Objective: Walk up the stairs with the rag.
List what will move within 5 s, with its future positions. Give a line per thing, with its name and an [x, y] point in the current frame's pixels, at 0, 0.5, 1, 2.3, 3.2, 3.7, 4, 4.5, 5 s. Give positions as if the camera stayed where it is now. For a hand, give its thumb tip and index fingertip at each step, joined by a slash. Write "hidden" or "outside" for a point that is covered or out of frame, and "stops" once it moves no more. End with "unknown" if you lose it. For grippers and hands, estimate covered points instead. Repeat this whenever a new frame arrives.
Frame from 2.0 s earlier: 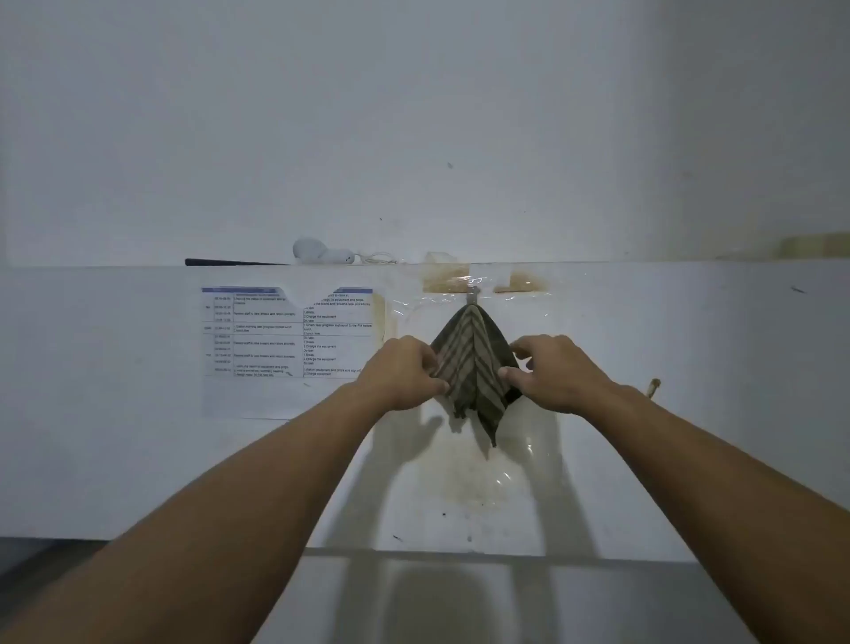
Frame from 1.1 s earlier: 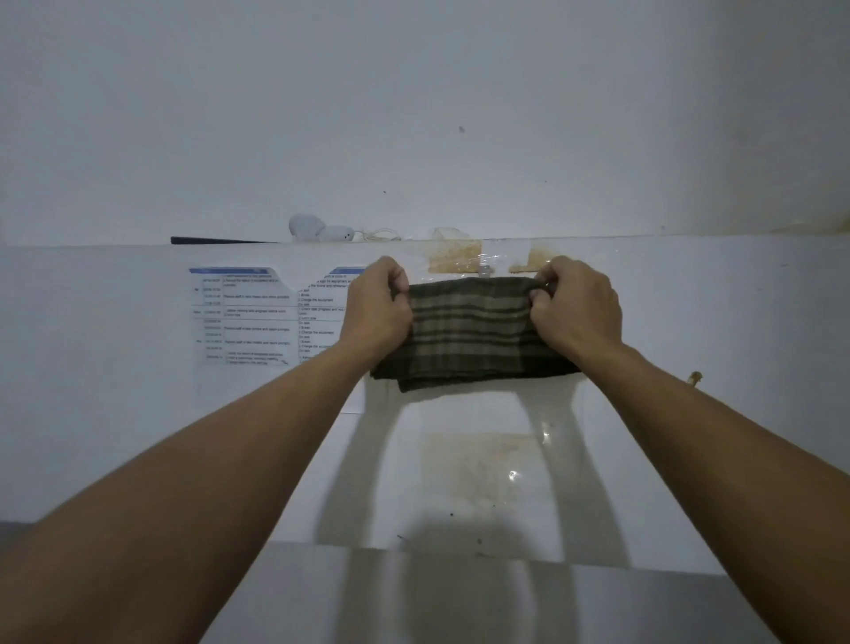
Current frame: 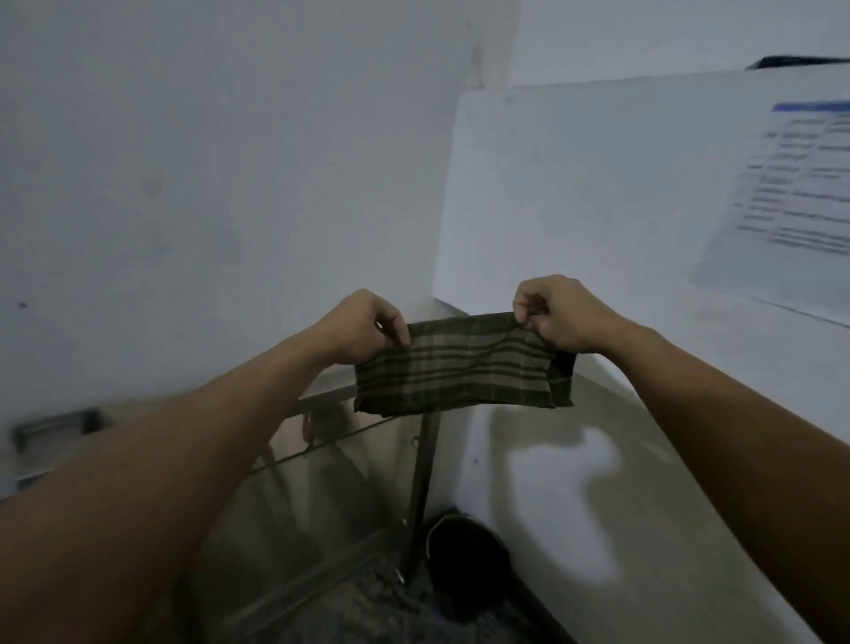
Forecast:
green plaid rag: [464, 363] [225, 364] outside hidden hidden hidden hidden hidden hidden
left hand: [390, 340]/[403, 348] [148, 375]/[165, 367] outside unknown
right hand: [537, 327]/[523, 328] [272, 335]/[263, 332] outside unknown

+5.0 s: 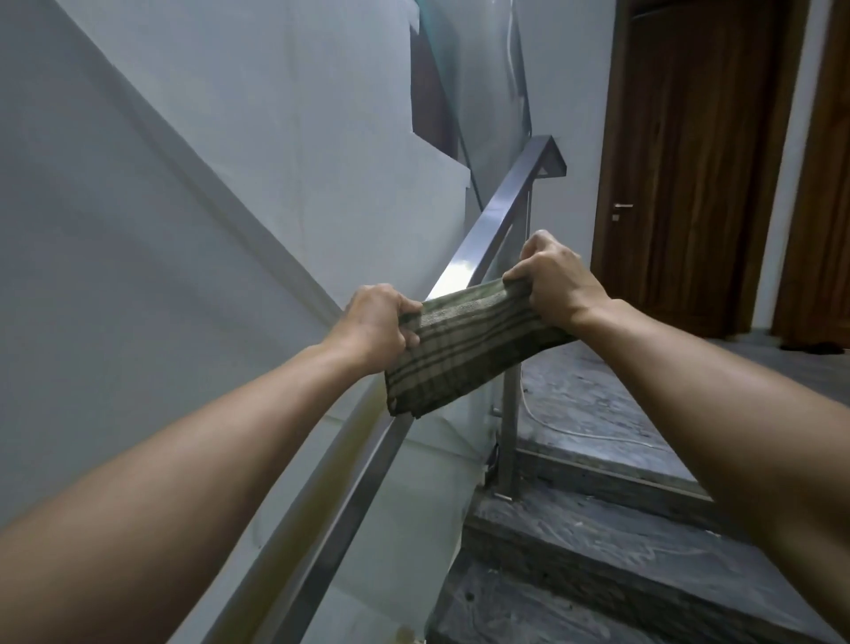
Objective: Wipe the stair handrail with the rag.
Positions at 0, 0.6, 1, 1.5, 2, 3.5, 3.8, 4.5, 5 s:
green plaid rag: [471, 340] [466, 274] [470, 279] [465, 276] [446, 304] outside outside hidden hidden
left hand: [404, 332]/[415, 305] [442, 278]/[427, 261] [455, 281]/[450, 269] [472, 299]/[433, 271] [453, 335]/[418, 295] outside outside unknown
right hand: [518, 288]/[512, 286] [479, 218]/[469, 224] [475, 234]/[472, 238] [490, 279]/[453, 241] [470, 316]/[430, 271] outside outside unknown

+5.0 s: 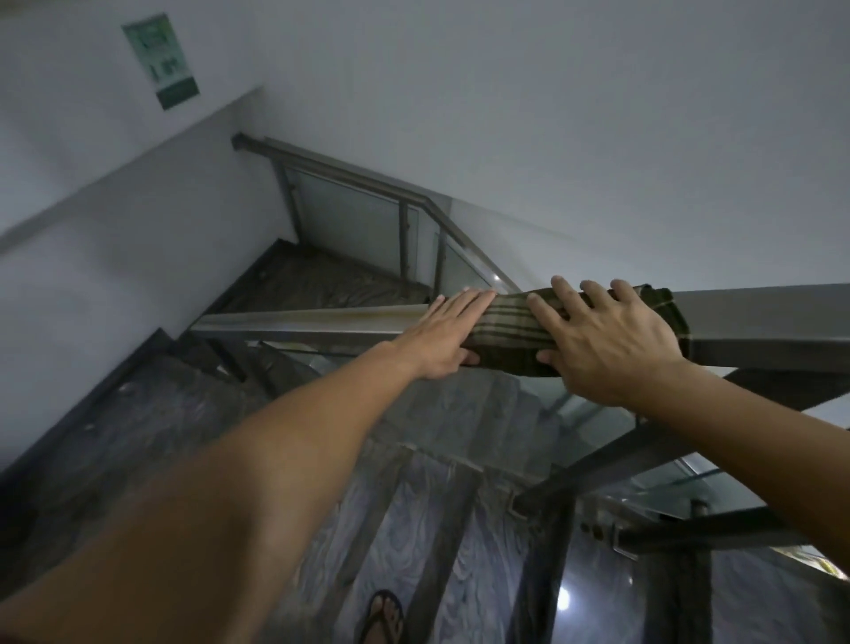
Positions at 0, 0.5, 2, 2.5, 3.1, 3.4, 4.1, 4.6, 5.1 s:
green plaid rag: [518, 332] [402, 329] [237, 327] [218, 328] [218, 329] [219, 328] [201, 320] stops
left hand: [475, 356]/[488, 286] [375, 347]/[385, 294] [229, 340]/[235, 306] [213, 340]/[217, 308] [207, 339]/[214, 313] [206, 339]/[216, 316] [191, 336]/[198, 311] [184, 330]/[203, 309] [207, 328]/[217, 313]
right hand: [535, 352]/[535, 291] [401, 342]/[412, 296] [228, 335]/[236, 307] [207, 336]/[219, 309] [217, 342]/[229, 321] [211, 332]/[237, 314] [204, 330]/[211, 304] [196, 331]/[208, 308] [188, 322]/[206, 308]

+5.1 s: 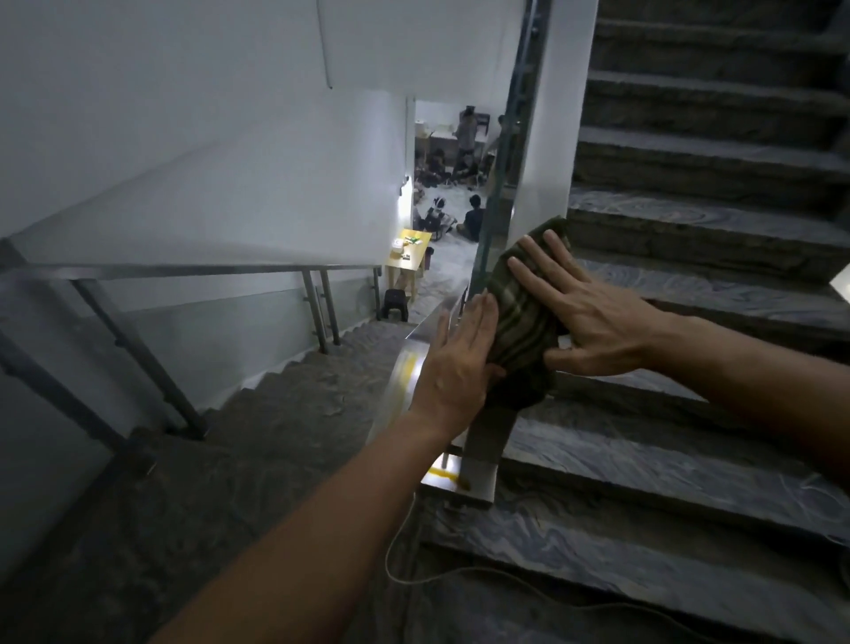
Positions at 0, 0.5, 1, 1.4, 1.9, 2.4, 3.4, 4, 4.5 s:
green plaid rag: [518, 332] [510, 340] [497, 368] [481, 392] [460, 429] [451, 473] [428, 467] [399, 457] [399, 442]
left hand: [498, 369]/[484, 297] [487, 370]/[483, 319] [479, 384]/[480, 339] [459, 410]/[473, 363] [423, 433]/[451, 408] [421, 475]/[433, 464] [407, 478]/[420, 428] [390, 443]/[407, 399] [405, 425]/[414, 385]
right hand: [530, 355]/[514, 252] [506, 362]/[519, 276] [499, 364]/[522, 315] [476, 398]/[506, 362] [450, 452]/[500, 418] [444, 491]/[490, 463] [450, 479]/[490, 463] [386, 470]/[439, 457] [385, 460]/[424, 457]

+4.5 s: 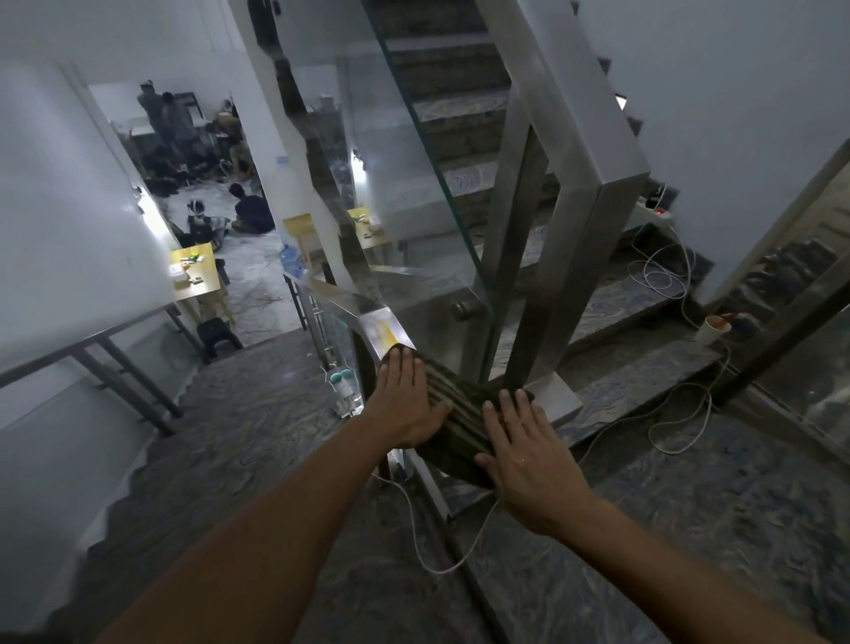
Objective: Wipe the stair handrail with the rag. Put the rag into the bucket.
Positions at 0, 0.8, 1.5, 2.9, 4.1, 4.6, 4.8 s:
green plaid rag: [458, 418] [417, 385] [403, 351] [434, 426] [604, 512] [731, 550] [782, 549]
left hand: [449, 398]/[418, 352] [409, 360]/[406, 324] [396, 336]/[380, 307] [417, 416]/[397, 371] [561, 494]/[559, 484] [647, 502]/[663, 497] [735, 523]/[704, 495]
right hand: [478, 443]/[493, 414] [398, 465]/[433, 403] [382, 396]/[409, 349] [438, 489]/[453, 441] [651, 534]/[616, 495] [815, 537]/[792, 522] outside/[834, 519]

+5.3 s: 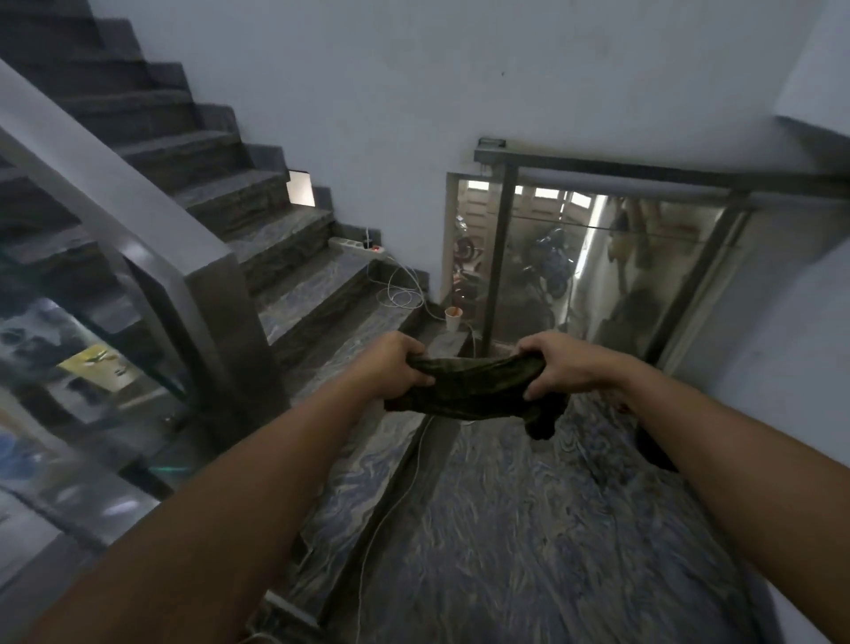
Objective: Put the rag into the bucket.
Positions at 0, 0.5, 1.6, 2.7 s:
green plaid rag: [478, 388] [516, 337] [605, 233] [684, 353]
left hand: [432, 377]/[429, 371] [469, 321]/[480, 316] [584, 219]/[584, 222] [661, 338]/[665, 339]
right hand: [524, 398]/[510, 371] [589, 343]/[568, 323] [647, 235]/[647, 227] [713, 366]/[708, 365]

